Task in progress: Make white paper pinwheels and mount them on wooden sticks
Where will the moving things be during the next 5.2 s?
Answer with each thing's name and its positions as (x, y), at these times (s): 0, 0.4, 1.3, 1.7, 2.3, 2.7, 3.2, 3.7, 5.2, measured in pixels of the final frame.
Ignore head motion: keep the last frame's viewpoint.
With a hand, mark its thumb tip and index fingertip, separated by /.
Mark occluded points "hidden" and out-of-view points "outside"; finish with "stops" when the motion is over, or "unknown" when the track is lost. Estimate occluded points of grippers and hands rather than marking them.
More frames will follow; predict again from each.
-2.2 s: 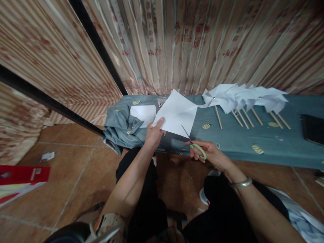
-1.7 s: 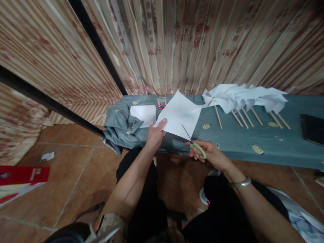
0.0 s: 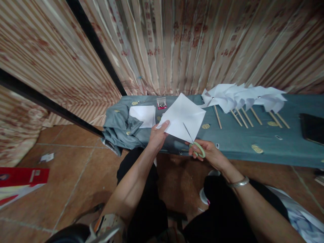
white square paper sheet: (182, 117) (182, 117) (174, 115) (195, 138) (202, 117) (187, 117) (177, 112) (176, 113) (181, 114)
green-handled scissors: (194, 142) (194, 142) (220, 144) (220, 136) (217, 127) (203, 126) (200, 143) (192, 153) (193, 150)
left hand: (171, 120)/(169, 120) (171, 120)/(169, 120) (166, 120)/(164, 120) (185, 135)/(180, 134) (193, 138)/(189, 125) (191, 129)/(187, 123) (179, 122)/(175, 119) (179, 122)/(176, 120) (184, 124)/(180, 122)
right hand: (191, 146)/(188, 149) (190, 146)/(187, 149) (220, 148)/(209, 145) (211, 142)/(213, 131) (206, 129)/(211, 126) (194, 127)/(197, 125) (195, 147)/(192, 144) (188, 158)/(185, 157) (188, 154)/(186, 154)

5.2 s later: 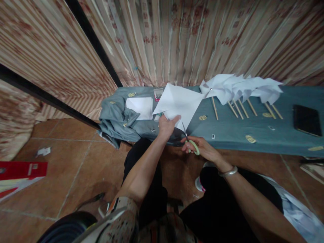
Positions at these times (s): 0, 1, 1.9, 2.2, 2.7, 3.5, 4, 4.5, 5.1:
white square paper sheet: (178, 105) (176, 105) (179, 107) (180, 107) (182, 108) (186, 110) stops
left hand: (181, 115)/(177, 114) (179, 115)/(176, 113) (180, 118)/(173, 111) (181, 118)/(174, 112) (182, 119)/(176, 112) stops

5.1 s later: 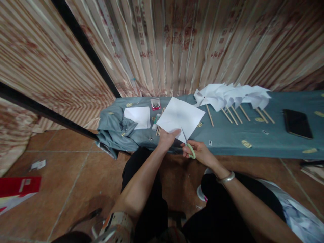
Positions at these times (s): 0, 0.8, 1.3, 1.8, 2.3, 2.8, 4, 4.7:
white square paper sheet: (180, 118) (183, 125) (193, 125) (186, 116) (170, 113) (168, 114) (172, 115) (171, 116)
green-handled scissors: (188, 144) (225, 127) (218, 126) (210, 120) (197, 133) (184, 146) stops
left hand: (180, 129)/(173, 121) (176, 135)/(173, 127) (179, 130)/(178, 129) (185, 123)/(182, 121) (164, 118)/(162, 115) (161, 119)/(160, 116) (163, 120)/(163, 117) (163, 119)/(163, 117)
right hand: (182, 148)/(183, 150) (216, 127)/(213, 126) (206, 128)/(209, 126) (198, 121)/(201, 121) (192, 132)/(188, 136) (181, 149)/(177, 151) stops

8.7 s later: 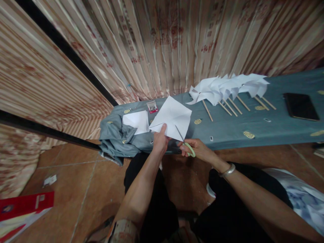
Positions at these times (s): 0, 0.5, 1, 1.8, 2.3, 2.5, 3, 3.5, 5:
white square paper sheet: (172, 118) (173, 119) (173, 118) (175, 119) (175, 119) (175, 119) (173, 120) (163, 121) (183, 125)
green-handled scissors: (184, 142) (185, 142) (185, 141) (186, 141) (186, 142) (186, 142) (185, 142) (203, 142) (202, 123)
left hand: (166, 124)/(165, 119) (167, 124)/(166, 120) (168, 123)/(168, 122) (169, 124)/(169, 123) (170, 124)/(169, 123) (170, 124)/(168, 123) (167, 124)/(167, 123) (160, 123)/(160, 122) (185, 129)/(182, 127)
right hand: (178, 148)/(179, 149) (179, 147)/(179, 148) (178, 147)/(181, 150) (178, 146)/(183, 150) (178, 146)/(183, 150) (178, 147)/(183, 150) (178, 146)/(181, 151) (198, 144)/(195, 146) (193, 126)/(195, 125)

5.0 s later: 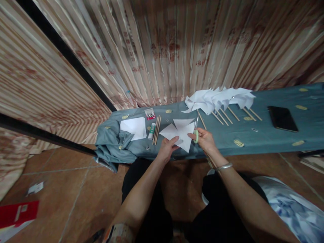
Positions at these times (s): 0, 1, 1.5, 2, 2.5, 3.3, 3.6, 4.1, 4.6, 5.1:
white square paper sheet: (179, 132) (163, 126) (170, 124) stops
green-handled scissors: (196, 131) (189, 159) (184, 155) stops
left hand: (180, 137)/(178, 134) (168, 132)/(164, 129) (172, 132)/(167, 128) (173, 131)/(167, 126) (174, 131)/(167, 126) (173, 131)/(167, 125) (173, 131)/(166, 125) (174, 132)/(169, 128) stops
right hand: (187, 134)/(190, 133) (185, 162)/(185, 166) (180, 157)/(181, 165) (179, 156)/(179, 163) stops

